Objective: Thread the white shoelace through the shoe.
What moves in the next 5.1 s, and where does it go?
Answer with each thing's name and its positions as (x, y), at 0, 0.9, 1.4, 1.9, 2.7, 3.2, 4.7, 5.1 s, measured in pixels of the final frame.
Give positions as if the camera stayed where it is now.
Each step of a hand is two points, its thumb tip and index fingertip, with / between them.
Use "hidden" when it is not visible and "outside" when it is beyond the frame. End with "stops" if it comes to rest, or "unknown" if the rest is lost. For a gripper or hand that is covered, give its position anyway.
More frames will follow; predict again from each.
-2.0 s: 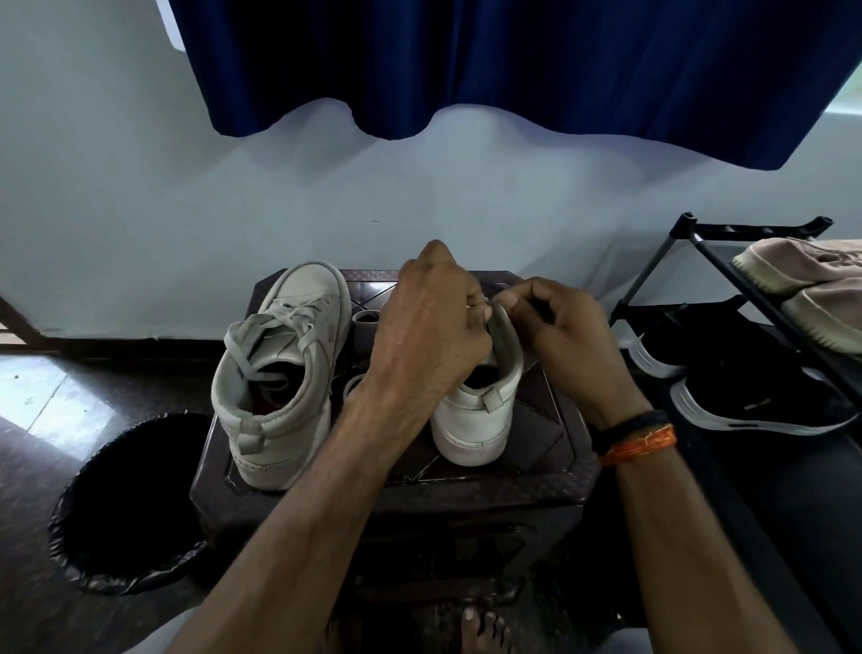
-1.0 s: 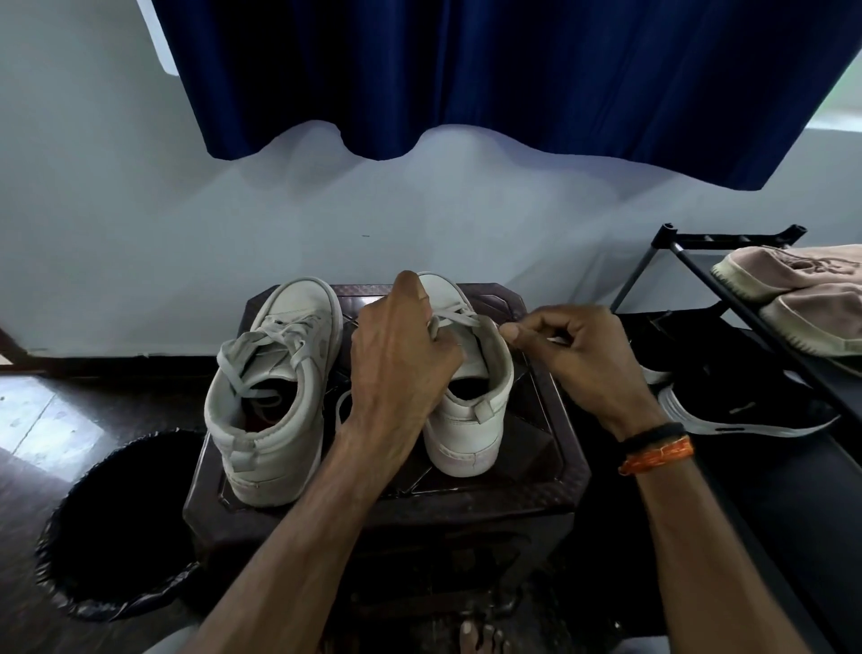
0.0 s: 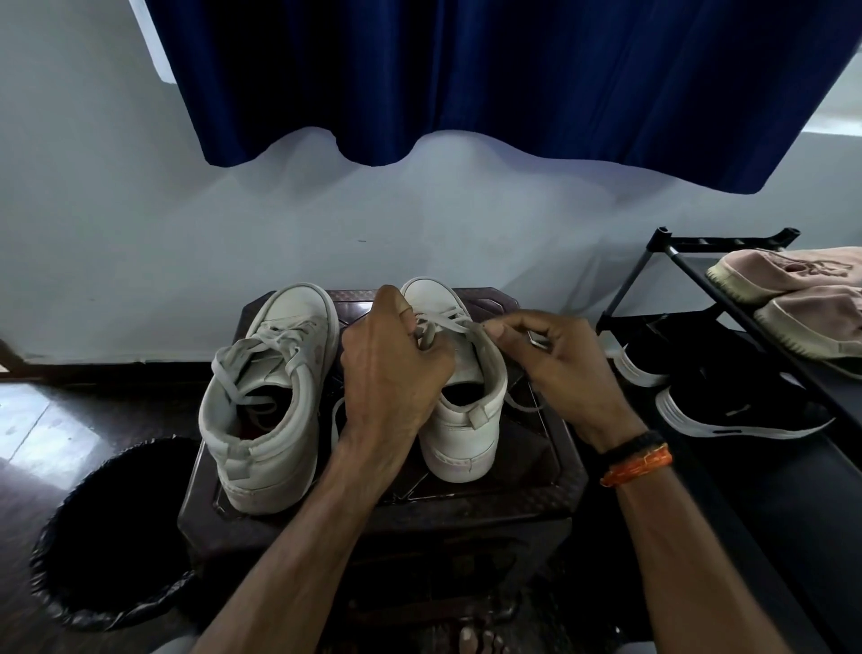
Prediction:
white shoelace: (477, 326) (484, 331) (477, 327) (479, 327) (445, 323) (437, 325) (415, 320) (412, 316)
left hand: (431, 332)/(408, 332) (429, 335)/(409, 336) (432, 336)/(410, 335) (432, 338)/(411, 331) (435, 328)/(422, 335) (434, 331)/(419, 338) (421, 335)/(424, 303) (402, 302)/(404, 281)
right hand: (488, 325)/(479, 324) (527, 356)/(519, 369) (493, 330)/(489, 338) (522, 313)/(509, 322) (526, 329)/(517, 333) (498, 396)/(489, 396) (486, 336)/(479, 337) (485, 333)/(481, 339)

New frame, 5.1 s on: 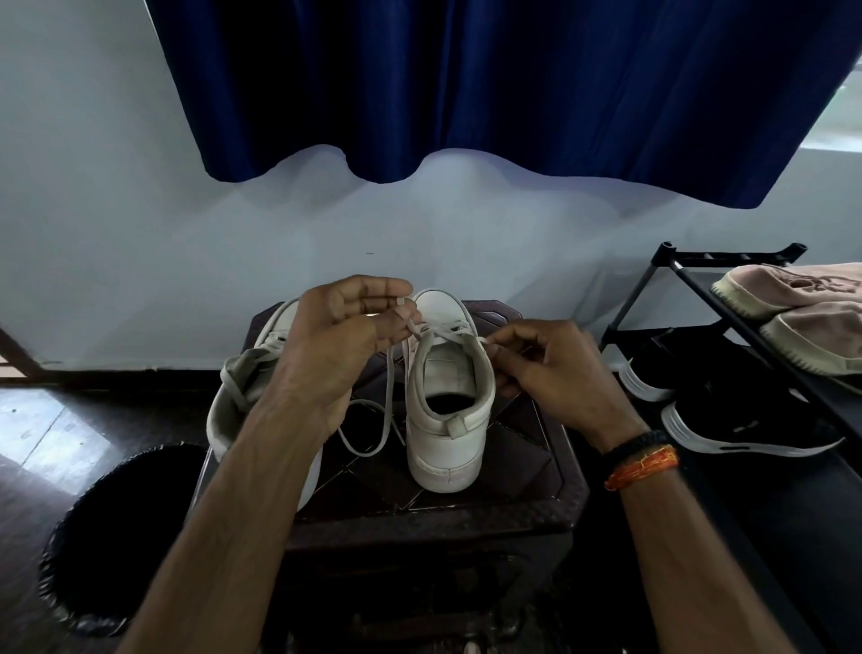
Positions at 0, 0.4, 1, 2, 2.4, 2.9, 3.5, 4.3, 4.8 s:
white shoelace: (415, 328) (414, 314) (383, 311) (459, 293) (459, 295) (472, 296) (492, 292) (461, 320) (464, 322)
left hand: (406, 315)/(407, 294) (417, 296)/(414, 271) (354, 257)/(330, 208) (438, 288)/(463, 251) (372, 282)/(407, 234) (456, 361)/(418, 242) (426, 356)/(410, 317) (425, 352)/(416, 328) (431, 336)/(419, 321)
right hand: (487, 346)/(482, 351) (494, 342)/(480, 348) (495, 345)/(494, 354) (482, 280)/(456, 276) (482, 275)/(480, 265) (500, 265)/(499, 266) (562, 245)/(556, 258) (480, 350)/(485, 347) (476, 350)/(479, 340)

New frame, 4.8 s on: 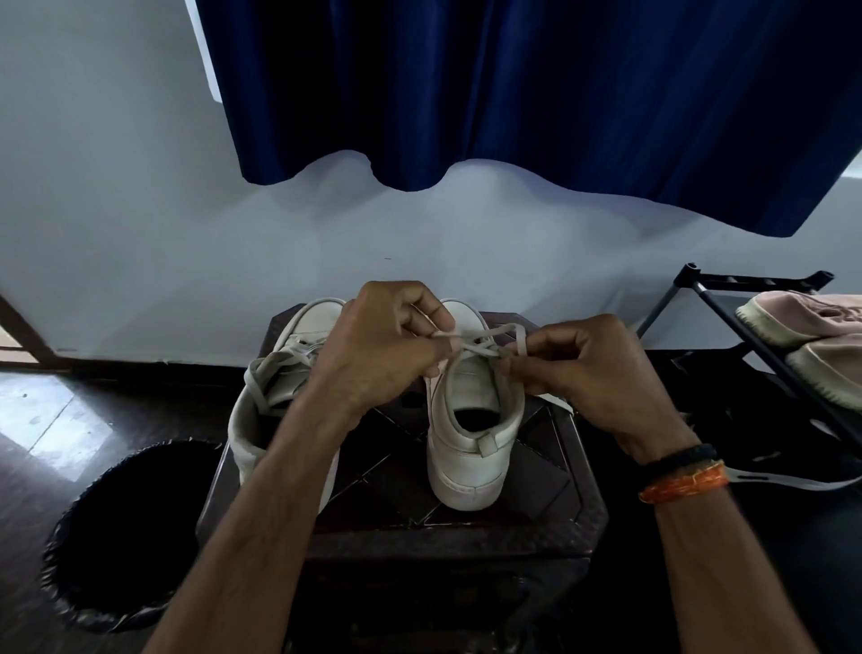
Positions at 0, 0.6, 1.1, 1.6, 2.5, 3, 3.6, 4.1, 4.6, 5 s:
white shoelace: (490, 336) (507, 292) (539, 328) (542, 338) (507, 304) (505, 277) (501, 299) (502, 337) (472, 292) (484, 343)
left hand: (457, 348)/(446, 333) (453, 308)/(454, 274) (461, 329)/(452, 310) (459, 368)/(446, 354) (501, 311)/(533, 293) (465, 254)/(479, 250) (446, 302)/(439, 309) (526, 307)/(528, 269) (438, 274)/(445, 277) (466, 325)/(474, 332)
right hand: (502, 365)/(505, 355) (558, 295)/(551, 322) (725, 269)/(703, 290) (733, 310)/(721, 321) (526, 285)/(515, 316) (585, 296)/(569, 317) (655, 249)/(642, 267) (520, 282)/(522, 277) (512, 293)/(514, 298) (485, 362)/(499, 345)

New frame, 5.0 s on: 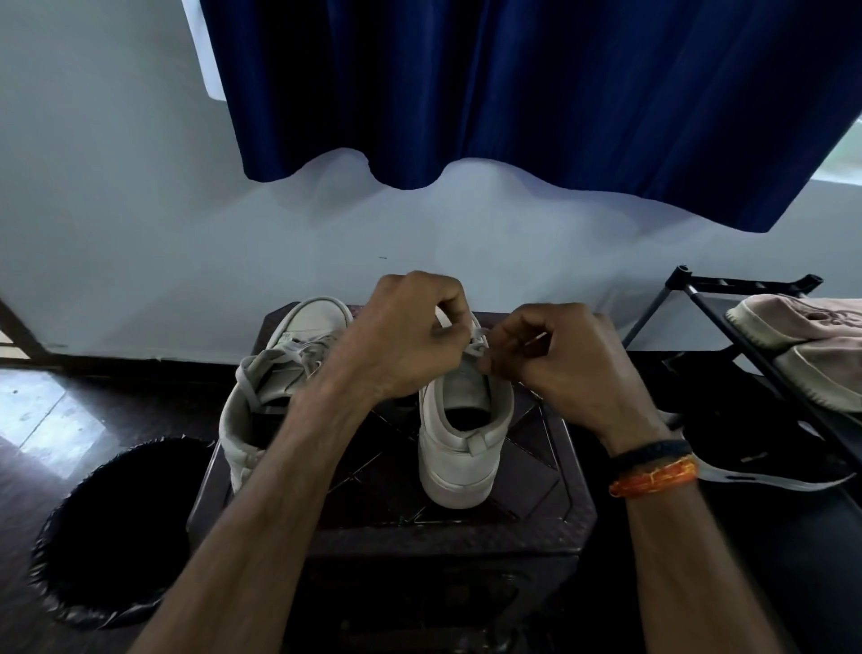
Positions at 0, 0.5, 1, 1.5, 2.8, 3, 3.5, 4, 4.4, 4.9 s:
left hand: (457, 324)/(465, 331) (479, 355)/(483, 346) (467, 351)/(487, 344) (492, 346)/(489, 350) (486, 361)/(485, 348) (482, 360)/(478, 344) (465, 366)/(464, 331) (463, 367)/(467, 332) (470, 362)/(462, 318) (465, 361)/(469, 335)
right hand: (476, 362)/(490, 345) (487, 362)/(492, 348) (484, 355)/(487, 337) (494, 353)/(491, 340) (499, 362)/(500, 352) (498, 363)/(496, 352) (489, 368)/(489, 354) (492, 366)/(491, 352) (510, 375)/(489, 353) (502, 366)/(497, 357)

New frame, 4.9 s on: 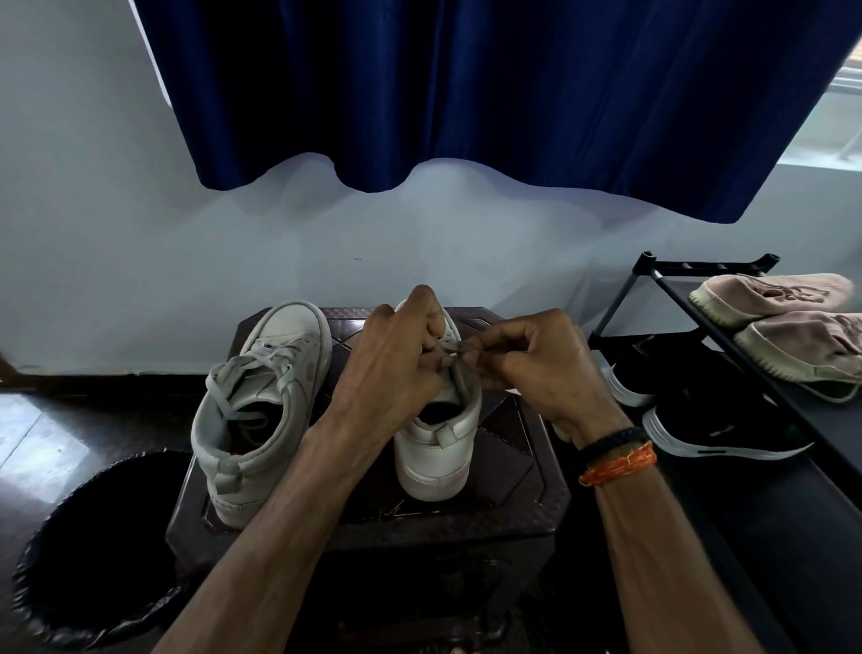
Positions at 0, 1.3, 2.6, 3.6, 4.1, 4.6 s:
white shoelace: (451, 348) (457, 347) (453, 347) (454, 342) (456, 341) (469, 333)
left hand: (434, 356)/(436, 331) (441, 356)/(443, 367) (437, 359)/(430, 372) (431, 352)/(439, 328) (436, 350)/(447, 328) (456, 358)/(469, 329)
right hand: (471, 359)/(465, 350) (479, 353)/(463, 351) (469, 351)/(464, 340) (470, 349)/(466, 350) (473, 340)/(466, 347) (483, 325)/(477, 338)

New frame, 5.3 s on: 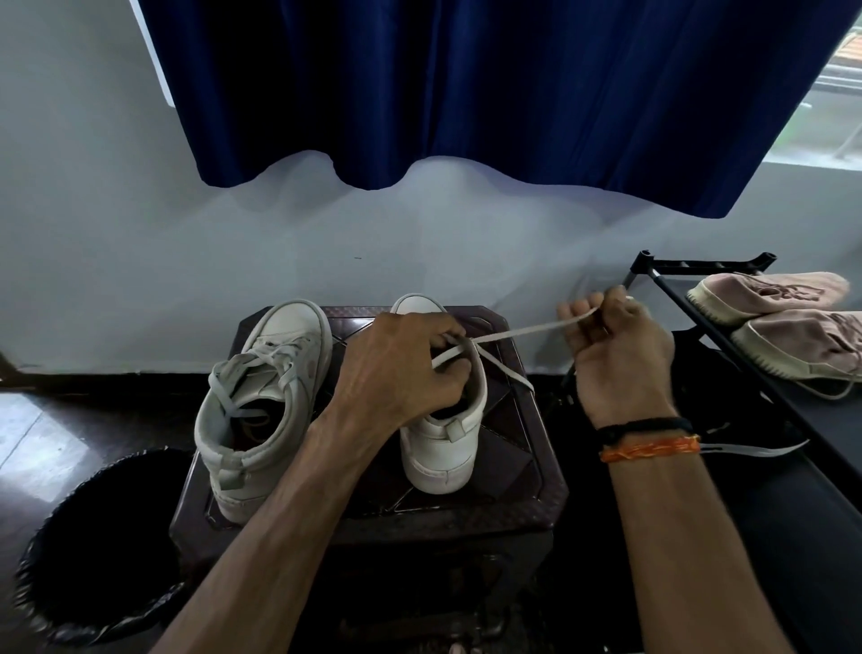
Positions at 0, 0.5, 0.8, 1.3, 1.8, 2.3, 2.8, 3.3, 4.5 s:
white shoelace: (490, 338) (465, 346) (488, 356) (458, 330) (475, 341) (490, 355) (476, 348) (477, 351) (457, 331)
left hand: (469, 357)/(470, 330) (420, 381)/(413, 338) (417, 381)/(414, 339) (465, 280)/(401, 277) (444, 356)/(444, 335) (421, 355)/(412, 316) (423, 353)/(438, 322) (420, 354)/(427, 318) (426, 320)/(458, 297)
right hand: (601, 296)/(603, 292) (480, 349)/(493, 365) (567, 382)/(567, 386) (470, 355)/(476, 352) (491, 344)/(492, 354) (568, 388)/(576, 390) (483, 367)/(480, 363) (495, 382)/(488, 385) (440, 290)/(432, 316)

